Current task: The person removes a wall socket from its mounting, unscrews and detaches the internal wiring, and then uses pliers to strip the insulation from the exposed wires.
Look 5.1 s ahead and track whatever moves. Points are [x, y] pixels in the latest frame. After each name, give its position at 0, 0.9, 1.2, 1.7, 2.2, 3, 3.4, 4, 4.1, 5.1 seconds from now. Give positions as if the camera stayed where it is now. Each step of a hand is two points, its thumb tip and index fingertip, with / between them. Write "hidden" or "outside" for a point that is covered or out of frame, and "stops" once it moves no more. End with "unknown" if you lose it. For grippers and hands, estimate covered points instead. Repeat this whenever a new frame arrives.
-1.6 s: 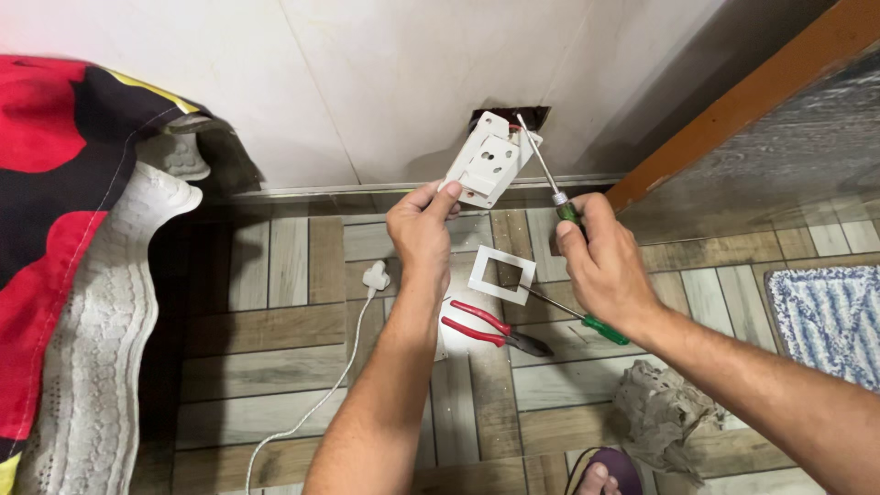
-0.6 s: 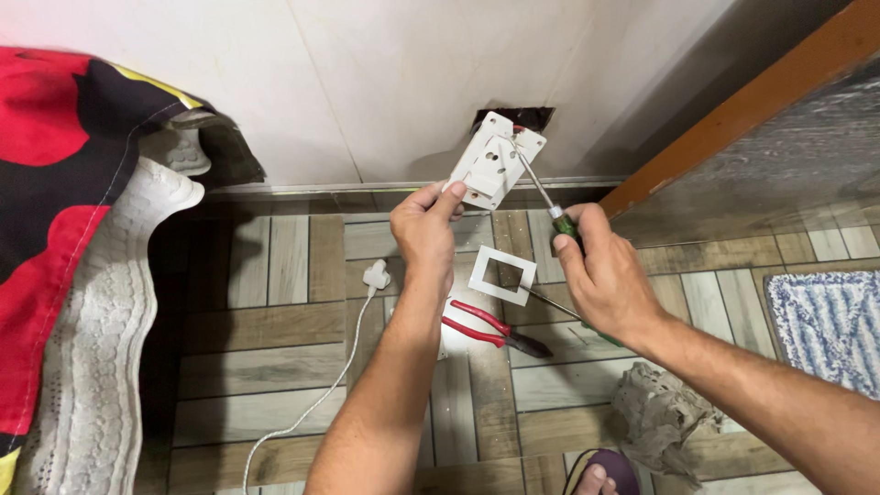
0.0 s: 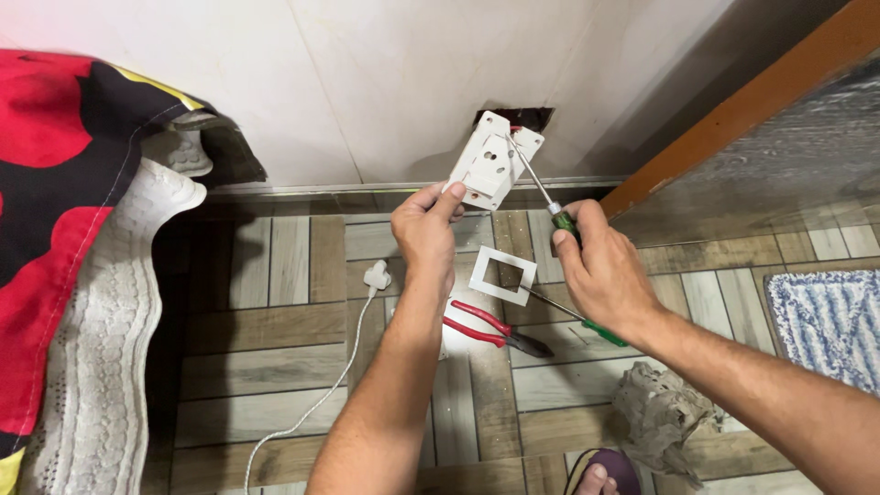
white wall socket plate: [492, 159] [501, 181] [499, 183] [493, 186] [482, 191] [493, 202] [502, 205] [502, 197] stops
dark green screwdriver with white collar: [551, 203] [593, 214] [582, 215] [544, 153] [478, 171] [468, 149] [460, 157] [628, 165] [632, 179] [582, 199]
left hand: [461, 186]/[459, 180] [467, 192]/[460, 189] [459, 185]/[477, 186] [479, 199]/[484, 188] [479, 202]/[488, 198] [482, 215]/[488, 208] [492, 217]/[502, 214] [490, 223]/[494, 212] [489, 220]/[493, 209] [484, 218]/[485, 207]
right hand: [560, 230]/[570, 222] [599, 245]/[602, 236] [594, 242]/[597, 228] [536, 175]/[532, 166] [503, 181]/[477, 162] [484, 154]/[474, 140] [478, 165]/[464, 149] [666, 186]/[647, 155] [676, 196]/[647, 161] [600, 209]/[610, 188]

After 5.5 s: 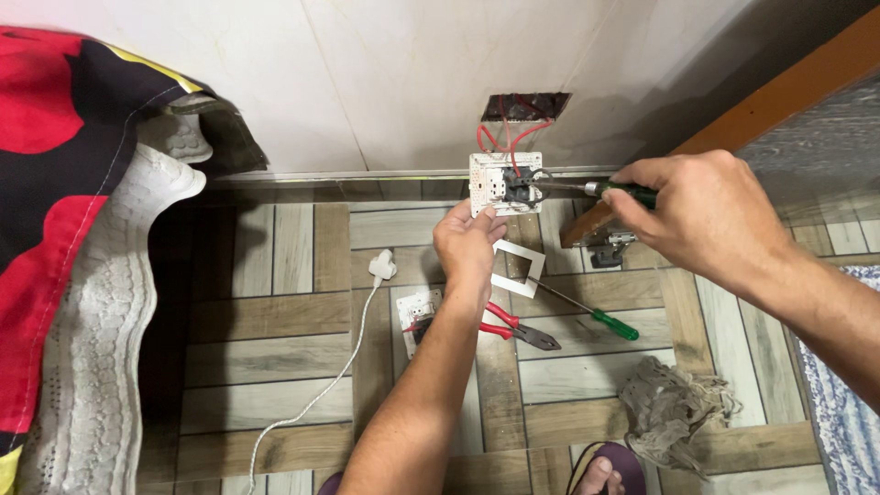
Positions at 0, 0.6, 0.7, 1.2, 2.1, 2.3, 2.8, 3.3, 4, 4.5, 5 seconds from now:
dark green screwdriver with white collar: [594, 188] [583, 185] [584, 185] [588, 183] [589, 181] [585, 182] [583, 183] [583, 184] [577, 167] [584, 177] [575, 181]
right hand: [609, 197]/[625, 183] [597, 192]/[612, 190] [600, 193]/[616, 191] [610, 193]/[653, 196] [604, 202]/[649, 180] [605, 190]/[631, 187] [609, 193]/[640, 191] [610, 193]/[636, 189] [603, 183]/[619, 165] [602, 188]/[616, 174] [603, 209]/[601, 171]

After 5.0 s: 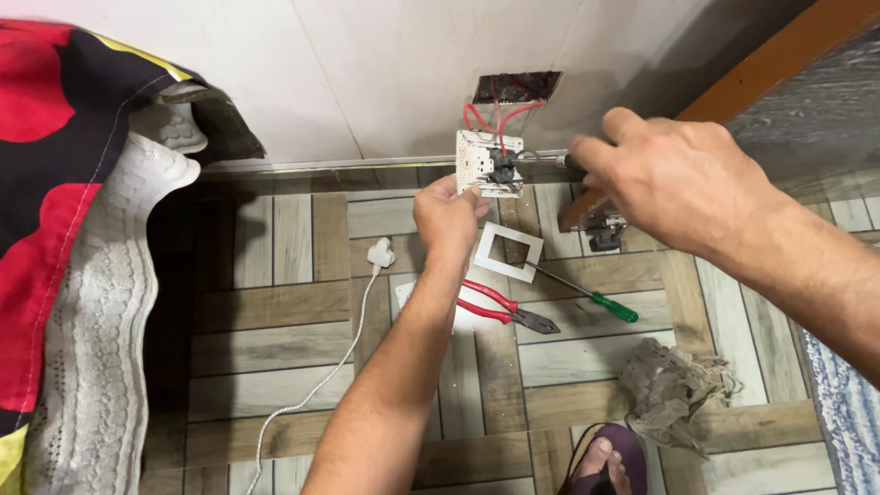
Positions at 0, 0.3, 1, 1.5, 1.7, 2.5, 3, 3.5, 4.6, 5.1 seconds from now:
white wall socket plate: [490, 164] [489, 168] [495, 172] [498, 173] [498, 173] [498, 172] [488, 176] [497, 172] [507, 170] [506, 171]
dark green screwdriver with white collar: [565, 161] [568, 164] [565, 159] [566, 153] [585, 144] [528, 132] [526, 129] [535, 114] [584, 180] [593, 174]
left hand: [476, 186]/[479, 173] [476, 190]/[478, 177] [483, 193]/[486, 181] [484, 194]/[490, 183] [483, 196]/[488, 185] [482, 194]/[486, 182] [472, 195]/[476, 183] [481, 194]/[483, 181] [489, 199]/[494, 182] [489, 199]/[492, 181]
right hand: [593, 187]/[590, 150] [593, 178]/[619, 168] [616, 169]/[608, 161] [607, 167]/[607, 160] [624, 153]/[633, 139] [536, 134]/[521, 107] [536, 128]/[535, 125] [539, 116]/[540, 115] [608, 199]/[618, 180] [630, 176]/[631, 164]

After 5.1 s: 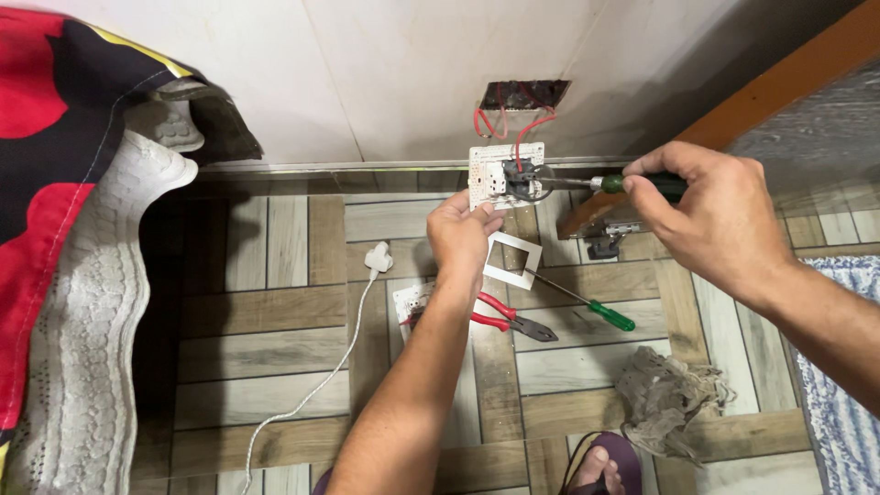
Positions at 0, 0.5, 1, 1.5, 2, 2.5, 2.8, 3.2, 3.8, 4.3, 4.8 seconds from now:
white wall socket plate: [506, 176] [497, 174] [499, 174] [497, 178] [496, 169] [493, 172] [494, 175] [489, 169] stops
dark green screwdriver with white collar: [598, 183] [587, 198] [589, 188] [586, 193] [585, 187] [581, 185] [579, 184] [579, 181] [576, 180] [582, 185] [577, 180]
left hand: [488, 205]/[491, 186] [482, 203]/[483, 184] [482, 204]/[481, 183] [484, 206]/[488, 188] [482, 199]/[484, 181] [481, 199]/[486, 182] [479, 202]/[484, 184] [475, 198]/[477, 181] stops
right hand: [637, 186]/[637, 174] [608, 206]/[617, 206] [606, 191]/[611, 200] [604, 218]/[616, 189] [602, 206]/[628, 199] [601, 196]/[629, 197] [604, 200]/[606, 184] [622, 178]/[616, 189] [605, 202]/[595, 165] [603, 203]/[627, 199] [601, 189]/[601, 171]

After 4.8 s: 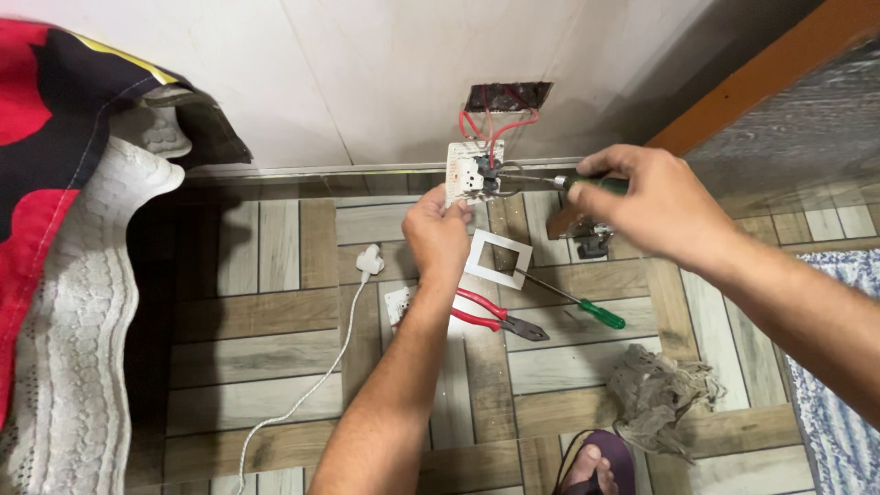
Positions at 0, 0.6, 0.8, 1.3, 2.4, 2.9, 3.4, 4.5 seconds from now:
white wall socket plate: [474, 172] [477, 183] [475, 171] [479, 177] [490, 181] [492, 184] [483, 181] [489, 188]
dark green screwdriver with white collar: [562, 182] [559, 192] [562, 182] [566, 177] [554, 146] [528, 152] [536, 148] [566, 167]
left hand: [461, 200]/[463, 182] [466, 208]/[470, 192] [461, 200]/[463, 183] [463, 204]/[466, 187] [476, 209]/[480, 193] [482, 205]/[490, 191] [475, 206]/[480, 192] [478, 211]/[480, 195]
right hand: [586, 189]/[586, 172] [590, 218]/[576, 179] [570, 186]/[588, 156] [606, 188]/[596, 176] [578, 117]/[588, 95] [593, 58]/[585, 128] [614, 45]/[596, 111] [607, 166]/[613, 158]

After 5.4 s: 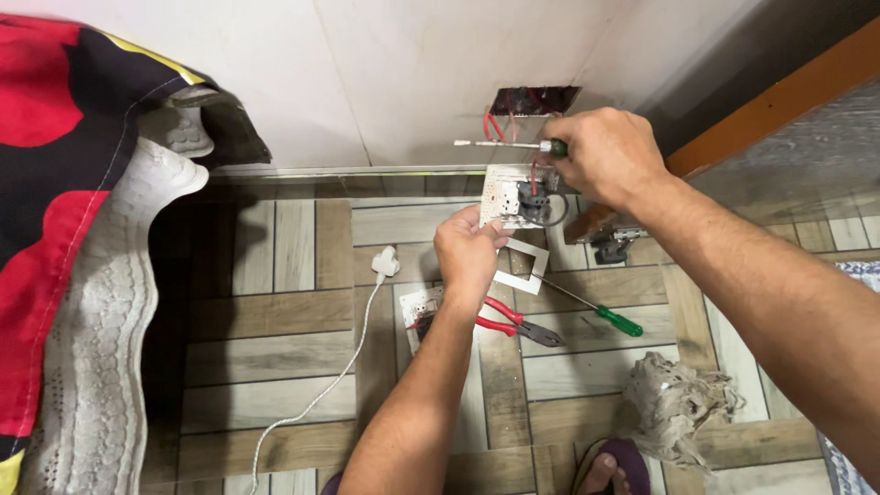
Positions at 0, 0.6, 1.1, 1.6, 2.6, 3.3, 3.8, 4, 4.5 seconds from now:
dark green screwdriver with white collar: [542, 146] [547, 132] [550, 141] [540, 156] [558, 137] [649, 228] [612, 243] [608, 234] [605, 236]
left hand: [499, 220]/[501, 204] [488, 216]/[490, 203] [493, 221]/[494, 209] [488, 219]/[491, 208] [502, 217]/[504, 212] [501, 229]/[508, 221] stops
right hand: [543, 161]/[543, 142] [539, 148]/[545, 143] [543, 157]/[551, 150] [528, 177]/[544, 166] [545, 155]/[556, 149] [672, 256]/[686, 238] [635, 272]/[634, 241] [629, 261]/[628, 232] [625, 259]/[626, 234]

